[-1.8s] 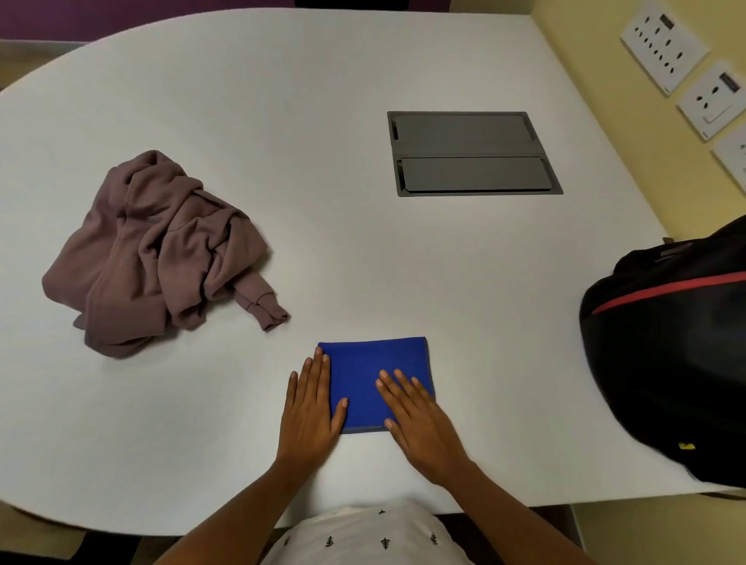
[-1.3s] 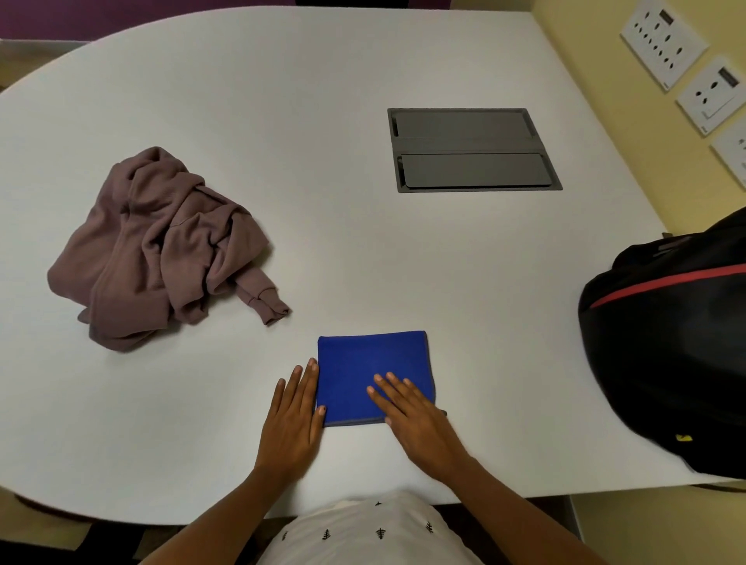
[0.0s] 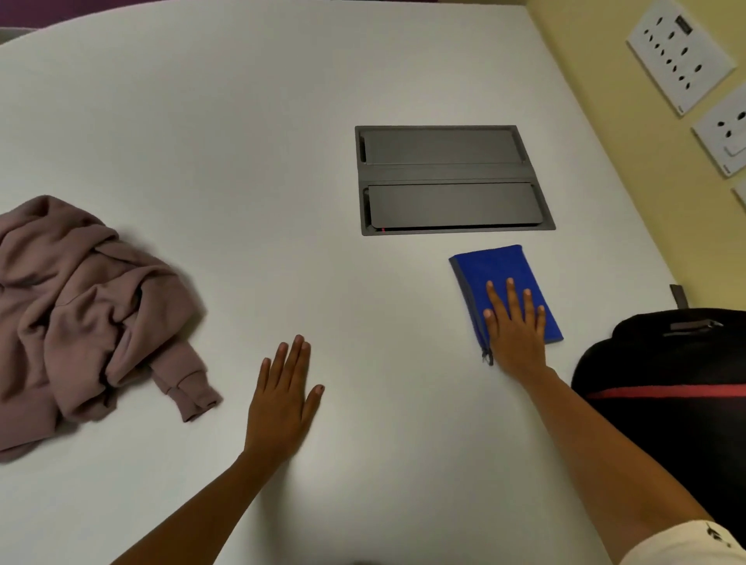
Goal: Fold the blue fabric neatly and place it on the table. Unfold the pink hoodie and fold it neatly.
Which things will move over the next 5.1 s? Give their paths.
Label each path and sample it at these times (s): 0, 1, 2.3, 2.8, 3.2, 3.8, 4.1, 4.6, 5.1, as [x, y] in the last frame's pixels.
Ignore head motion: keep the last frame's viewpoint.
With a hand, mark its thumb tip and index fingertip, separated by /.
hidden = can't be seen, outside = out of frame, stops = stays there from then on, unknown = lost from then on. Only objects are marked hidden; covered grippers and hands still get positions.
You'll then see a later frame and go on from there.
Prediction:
pink hoodie: [76, 320] [76, 320] [91, 316] [118, 346] [136, 350] [173, 345] [229, 363] [235, 361] [243, 344]
left hand: [316, 383]/[302, 345] [248, 471]/[245, 437] outside [113, 473]/[127, 470] [46, 400]/[10, 436] outside outside [110, 413]/[106, 381] [10, 246]/[30, 237]
right hand: [490, 313]/[497, 289] [409, 385]/[401, 365] [253, 410]/[238, 379] [105, 415]/[133, 390] [148, 401]/[156, 389] [305, 333]/[300, 327] [367, 349]/[358, 336] [327, 378]/[338, 361] [331, 280]/[334, 271]

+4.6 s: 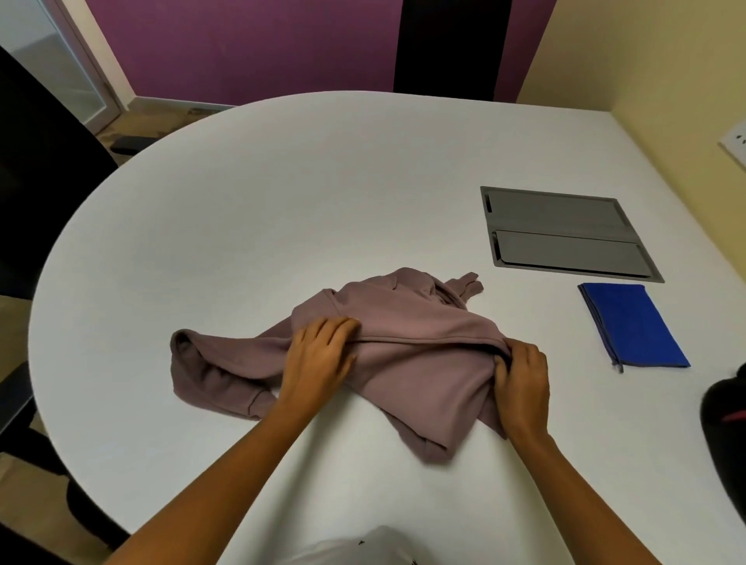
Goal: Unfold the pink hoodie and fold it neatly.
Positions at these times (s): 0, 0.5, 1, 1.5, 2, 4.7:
pink hoodie: [390, 350] [416, 327] [425, 278] [423, 271] [435, 278] [453, 277]
left hand: [348, 353]/[348, 329] [342, 222]/[347, 219] [380, 280]/[384, 262] [352, 336]/[357, 318] [375, 349]/[376, 335] [365, 272]/[346, 284]
right hand: [502, 358]/[509, 347] [539, 272]/[538, 268] [469, 303]/[480, 297] [498, 325]/[496, 327] [577, 275]/[583, 271] [509, 425]/[508, 400]

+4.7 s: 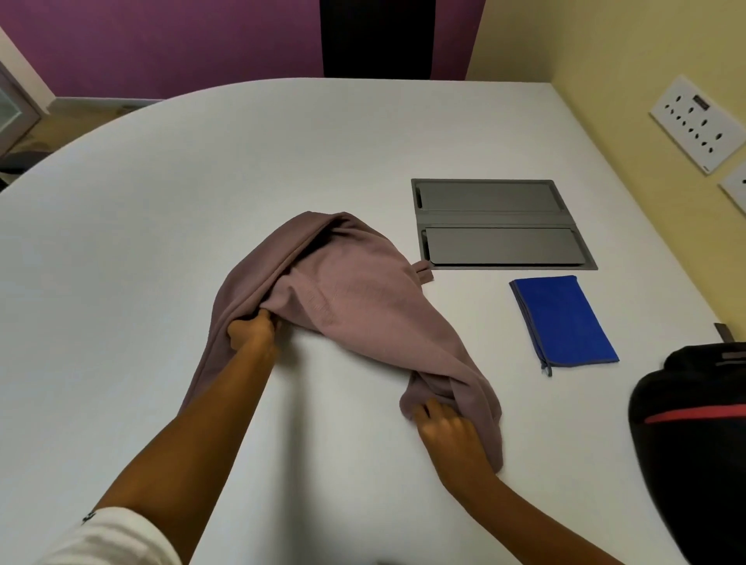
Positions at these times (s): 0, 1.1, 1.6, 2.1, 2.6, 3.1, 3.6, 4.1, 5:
pink hoodie: [350, 303] [369, 337] [329, 333] [339, 304] [355, 323] [346, 322] [356, 305] [364, 311] [370, 375]
left hand: [265, 299]/[252, 312] [242, 271]/[244, 277] [195, 307]/[188, 328] [264, 333]/[263, 335] [309, 394]/[300, 368] [287, 398]/[303, 382] [197, 310]/[205, 302] [291, 380]/[308, 362] [190, 494]/[198, 494]
right hand: [429, 452]/[425, 427] [448, 452]/[443, 415] [385, 297]/[385, 299] [421, 277]/[423, 249] [410, 354]/[414, 308] [411, 297]/[386, 262] [429, 259]/[426, 241] [446, 395]/[445, 366] [515, 485]/[500, 464]

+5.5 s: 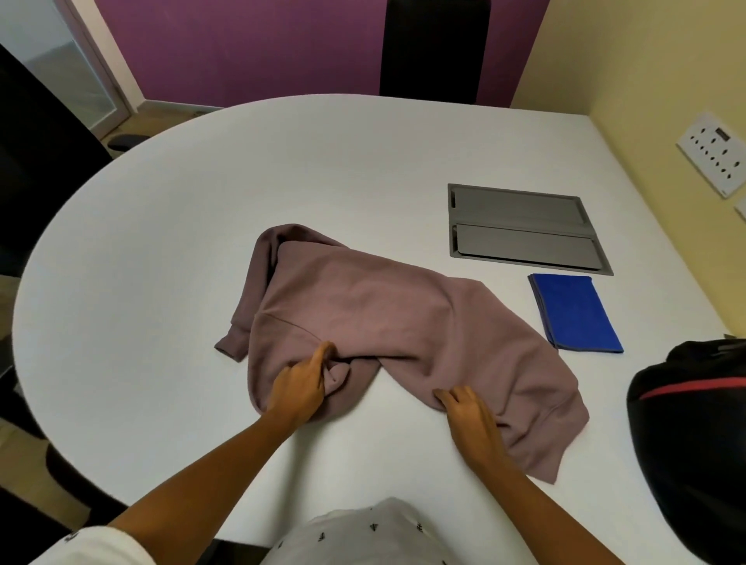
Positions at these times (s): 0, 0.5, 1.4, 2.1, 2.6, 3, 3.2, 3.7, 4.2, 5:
pink hoodie: [396, 326] [388, 324] [380, 346] [361, 361] [362, 367] [384, 330] [393, 305] [397, 316] [388, 320] [384, 329]
left hand: [327, 366]/[330, 341] [307, 304]/[314, 286] [352, 275]/[348, 278] [330, 272]/[319, 267] [350, 289]/[357, 285] [326, 233]/[333, 230] [345, 186]/[353, 178] [350, 326]/[342, 309] [309, 356]/[301, 335] [225, 369]/[218, 372]
right hand: [461, 424]/[442, 398] [461, 330]/[461, 309] [443, 316]/[442, 308] [398, 334]/[394, 340] [403, 347]/[400, 344] [476, 257]/[470, 256] [503, 208]/[497, 187] [456, 338]/[466, 319] [455, 364]/[454, 356] [560, 452]/[561, 447]

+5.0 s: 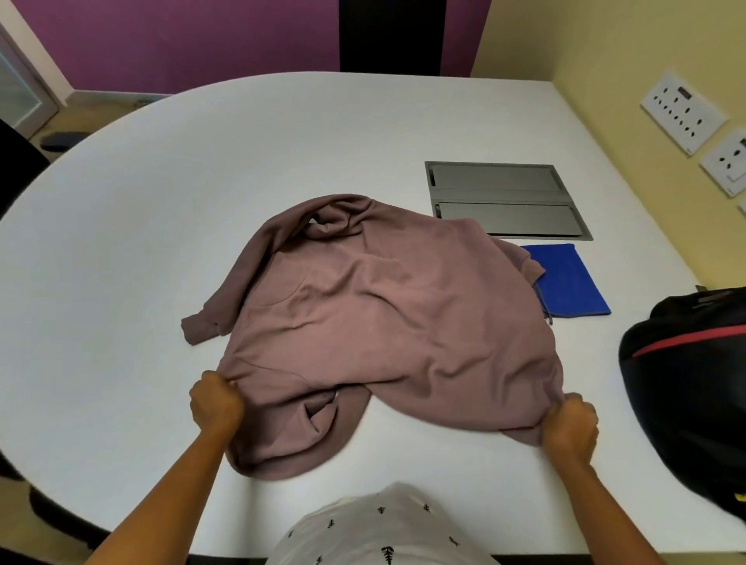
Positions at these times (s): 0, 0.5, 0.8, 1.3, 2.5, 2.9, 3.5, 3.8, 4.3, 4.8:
pink hoodie: [385, 320] [383, 323] [383, 324] [387, 324] [391, 335] [391, 327] [394, 326] [391, 323] [382, 335] [384, 339]
left hand: [223, 383]/[215, 387] [222, 351]/[201, 344] [319, 417]/[306, 406] [276, 410]/[295, 416] [305, 388]/[290, 369] [258, 381]/[260, 361] [274, 413]/[255, 416] [312, 397]/[293, 418] [269, 451]/[256, 464] [290, 419]/[267, 414]
right hand: [568, 417]/[567, 413] [580, 394]/[593, 385] [492, 444]/[487, 431] [524, 414]/[514, 396] [328, 443]/[348, 413] [374, 338]/[369, 344] [397, 419]/[404, 397] [389, 445]/[397, 418] [400, 451]/[398, 444] [378, 373]/[370, 365]

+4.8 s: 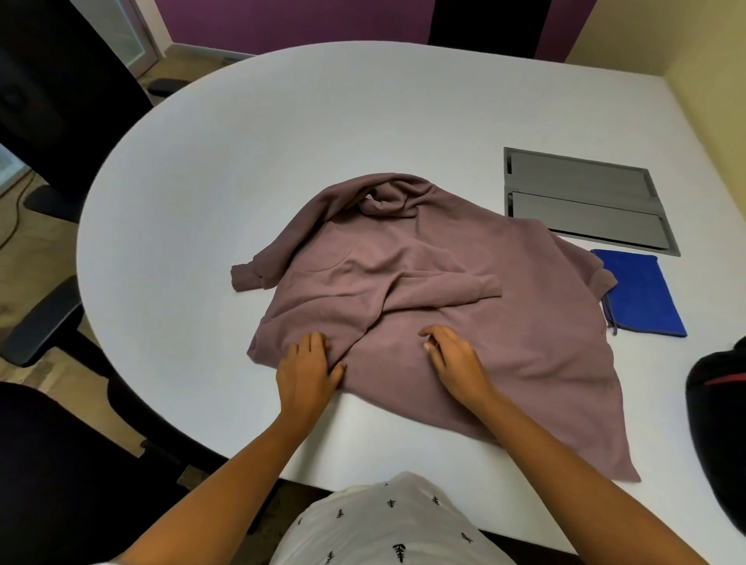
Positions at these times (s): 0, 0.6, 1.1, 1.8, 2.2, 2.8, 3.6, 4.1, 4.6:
pink hoodie: [441, 312] [425, 309] [410, 310] [416, 309] [419, 306] [429, 307] [440, 311] [438, 310] [443, 316]
left hand: [339, 369]/[321, 359] [310, 405]/[318, 407] [314, 375]/[318, 372] [343, 351]/[350, 339] [385, 380]/[388, 348] [406, 398]/[403, 364] [405, 410]/[413, 376] [392, 402]/[402, 375] [309, 338]/[310, 328]
right hand: [430, 344]/[423, 335] [399, 294]/[412, 304] [452, 277]/[464, 275] [518, 327]/[543, 318] [550, 372]/[553, 374] [594, 441]/[608, 446] [621, 471]/[644, 479] [603, 464]/[626, 447] [440, 419]/[429, 399]

